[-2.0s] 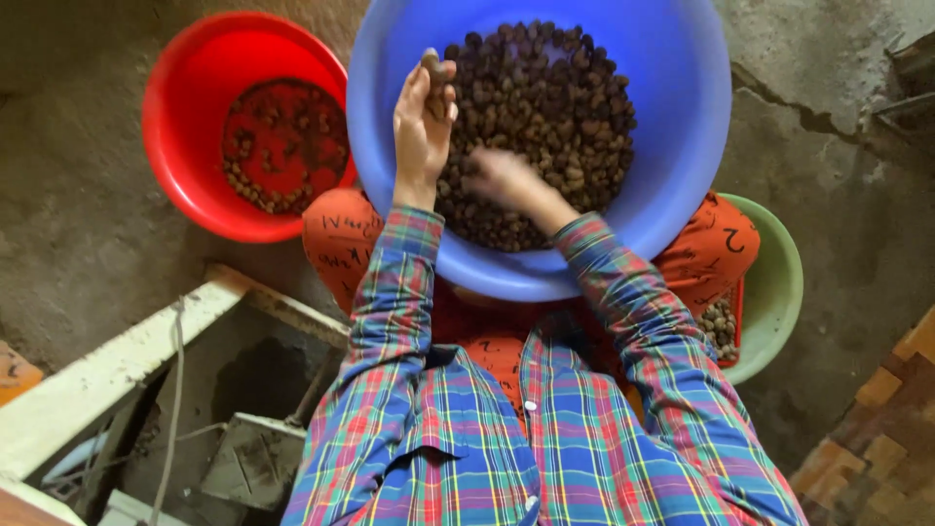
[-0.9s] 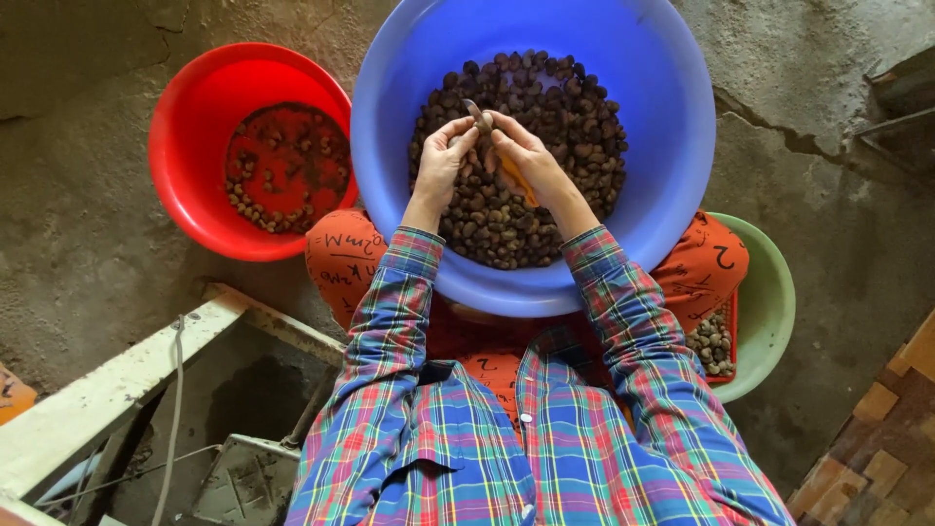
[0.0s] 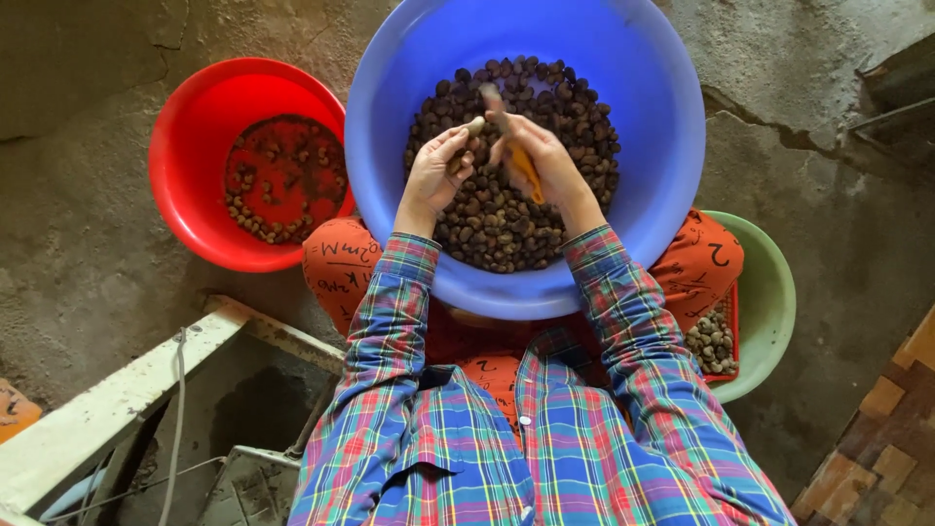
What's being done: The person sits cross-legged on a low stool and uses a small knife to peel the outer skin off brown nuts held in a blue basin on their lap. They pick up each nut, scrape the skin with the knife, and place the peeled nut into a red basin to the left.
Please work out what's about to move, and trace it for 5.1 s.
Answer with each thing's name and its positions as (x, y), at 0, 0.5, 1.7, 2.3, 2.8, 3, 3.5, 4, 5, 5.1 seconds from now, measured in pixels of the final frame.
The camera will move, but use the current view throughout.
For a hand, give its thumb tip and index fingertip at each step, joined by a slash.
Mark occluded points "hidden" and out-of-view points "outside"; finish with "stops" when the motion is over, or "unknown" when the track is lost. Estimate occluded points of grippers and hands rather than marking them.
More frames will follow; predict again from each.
small knife with orange handle: (513, 143) (495, 153) (511, 136) (509, 168) (494, 164) (489, 163) (518, 132) (557, 93) (495, 141) (497, 137)
brown nut: (476, 124) (478, 129) (481, 133) (483, 131) (451, 108) (300, 77) hidden hidden hidden hidden
left hand: (462, 130)/(472, 123) (462, 127)/(470, 128) (470, 129)/(475, 125) (473, 140)/(472, 124) (437, 109)/(448, 98) (282, 85)/(292, 71) (241, 73)/(201, 54) (492, 144)/(483, 116) (470, 137)/(468, 114) (469, 136)/(464, 110)
right hand: (518, 125)/(498, 107) (495, 138)/(483, 118) (499, 126)/(488, 128) (503, 136)/(492, 122) (518, 113)/(509, 108) (501, 165)/(494, 159) (491, 199)/(488, 173) (547, 110)/(549, 79) (504, 133)/(489, 119) (506, 130)/(491, 116)

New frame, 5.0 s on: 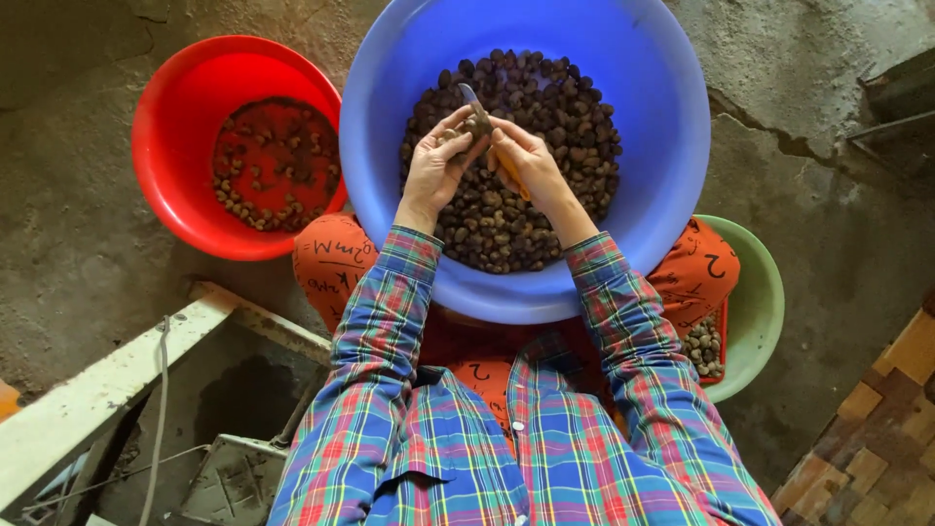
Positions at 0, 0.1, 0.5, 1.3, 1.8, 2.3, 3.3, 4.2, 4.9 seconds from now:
left hand: (467, 134)/(465, 109) (465, 133)/(461, 105) (484, 139)/(476, 111) (474, 133)/(480, 123) (476, 132)/(485, 123) (470, 129)/(477, 114) (469, 127)/(476, 111) (469, 127)/(458, 118) (473, 129)/(467, 118)
right hand: (502, 131)/(487, 115) (504, 128)/(488, 113) (508, 122)/(487, 116) (506, 135)/(491, 111) (516, 125)/(498, 111) (511, 127)/(493, 109) (517, 119)/(496, 109) (502, 134)/(493, 113) (498, 127)/(479, 115)

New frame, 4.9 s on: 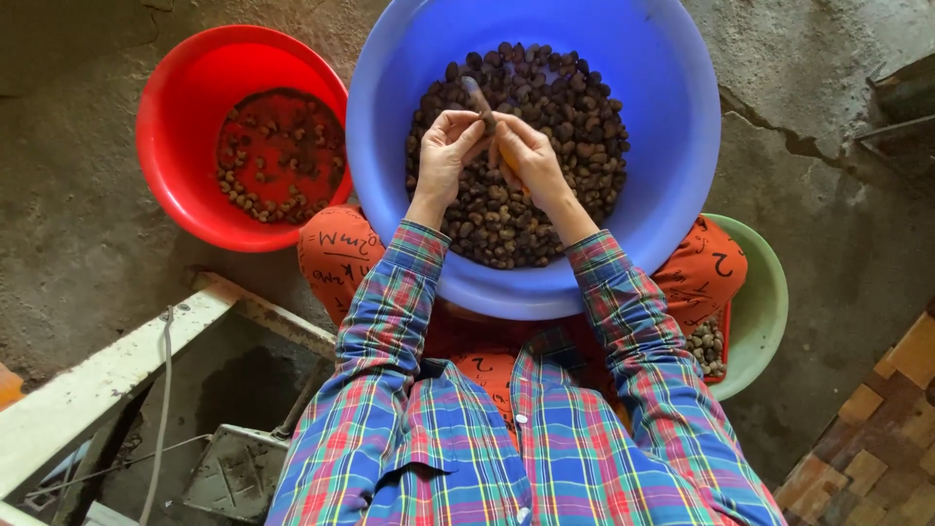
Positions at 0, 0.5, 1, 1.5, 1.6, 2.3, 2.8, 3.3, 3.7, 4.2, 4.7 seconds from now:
small knife with orange handle: (494, 131) (543, 107) (540, 110) (508, 144) (504, 142) (507, 136) (509, 134) (500, 137) (507, 139) (491, 136) (493, 134)
brown nut: hidden hidden hidden (494, 126) (492, 127) (490, 122) (484, 113) (478, 109) (480, 114) (482, 120) (489, 126)
left hand: (480, 124)/(474, 114) (442, 88)/(449, 99) (458, 153)/(456, 134) (486, 128)/(486, 124) (484, 128)/(485, 124) (474, 116)/(480, 120) (474, 113)/(471, 114) (470, 116)/(470, 99) (472, 120)/(473, 98) (472, 123)/(478, 109) (487, 136)/(485, 119)
right hand: (506, 123)/(487, 110) (552, 96)/(534, 80) (548, 96)/(526, 83) (513, 133)/(501, 113) (512, 131)/(498, 118) (517, 122)/(501, 108) (520, 122)/(504, 104) (512, 127)/(496, 112) (516, 128)/(499, 111) (504, 135)/(497, 107) (508, 131)/(497, 113)

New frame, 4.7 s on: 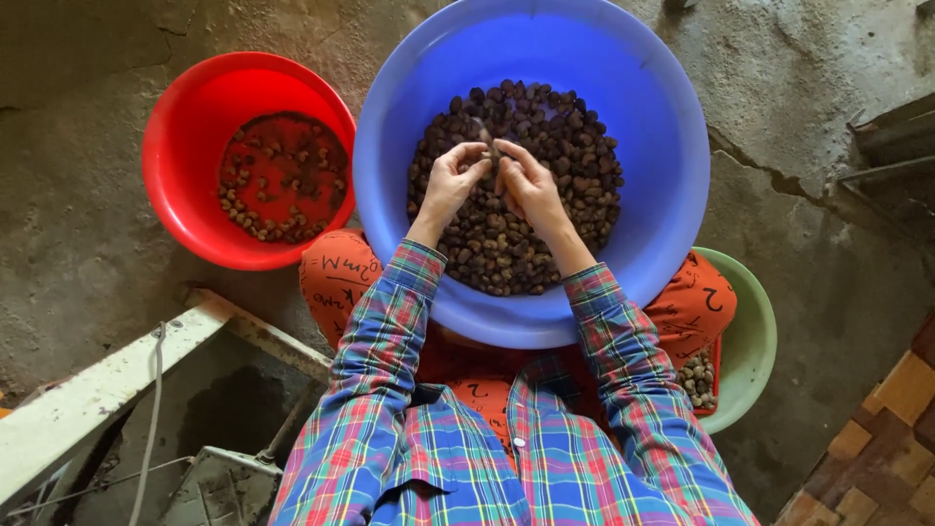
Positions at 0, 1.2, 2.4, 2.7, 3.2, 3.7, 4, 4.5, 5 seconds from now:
small knife with orange handle: (495, 161) (500, 167) (510, 148) (517, 143) (526, 138) (510, 131) (488, 155) (493, 156) (498, 157)
left hand: (489, 163)/(487, 147) (477, 143)/(483, 134) (467, 142)/(481, 143) (431, 121)/(447, 122) (461, 141)/(460, 148) (480, 151)/(478, 145) stops
right hand: (509, 159)/(499, 142) (510, 155)/(500, 136) (518, 142)/(498, 129) (513, 117)/(505, 103) (496, 134)/(504, 131) (495, 133)/(491, 137) (496, 152)/(490, 135) (505, 152)/(493, 133) (508, 145)/(489, 133)

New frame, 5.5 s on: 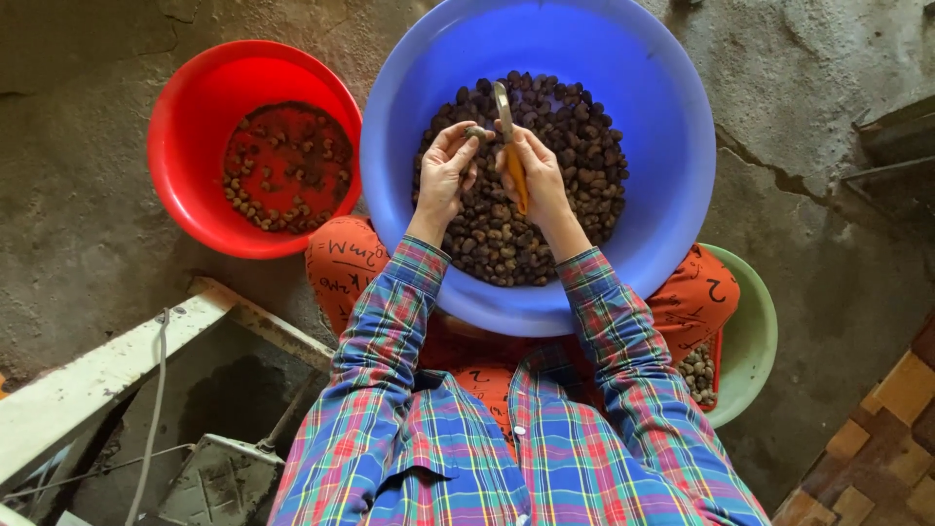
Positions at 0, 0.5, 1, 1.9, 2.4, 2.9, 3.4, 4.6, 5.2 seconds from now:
small knife with orange handle: (511, 146) (494, 156) (503, 149) (497, 151) (505, 150) (589, 98) (572, 116) (522, 137) (494, 124)
brown nut: hidden hidden hidden hidden hidden hidden hidden (470, 133) (477, 114)
left hand: (474, 138)/(472, 124) (475, 138)/(469, 130) (475, 139)/(465, 133) (476, 136)/(464, 132) (468, 126)/(470, 145) (338, 101)/(340, 87) (220, 69)/(205, 71) (460, 134)/(467, 128) (469, 121)/(471, 103)
right hand: (521, 132)/(501, 121) (501, 143)/(488, 125) (516, 135)/(500, 121) (508, 140)/(492, 126) (517, 136)/(497, 125) (575, 91)/(570, 84) (565, 137)/(571, 111) (529, 148)/(516, 139) (503, 117)/(493, 102)

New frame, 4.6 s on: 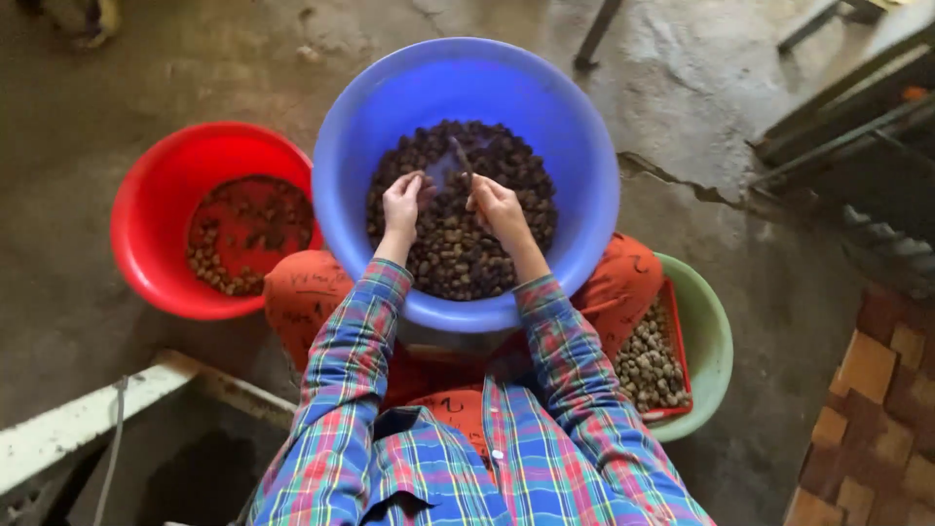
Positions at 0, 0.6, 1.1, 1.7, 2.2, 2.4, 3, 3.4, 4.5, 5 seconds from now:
small knife with orange handle: (470, 175) (443, 167) (439, 177) (452, 179) (452, 180) (447, 187) (451, 171) (448, 165) (431, 164) (443, 168)
left hand: (416, 179)/(421, 174) (421, 167)/(420, 151) (423, 173)/(421, 158) (424, 168)/(425, 153) (417, 169)/(424, 161) (420, 170)/(421, 159) (427, 174)/(418, 156) (427, 171)/(421, 155) (408, 166)/(412, 154) (421, 163)/(422, 157)
right hand: (478, 184)/(466, 177) (450, 160)/(439, 147) (443, 169)/(432, 154) (452, 165)/(438, 150) (456, 167)/(441, 158) (448, 170)/(438, 155) (456, 164)/(444, 162) (453, 157)/(440, 158) (441, 165)/(429, 152) (450, 160)/(438, 154)

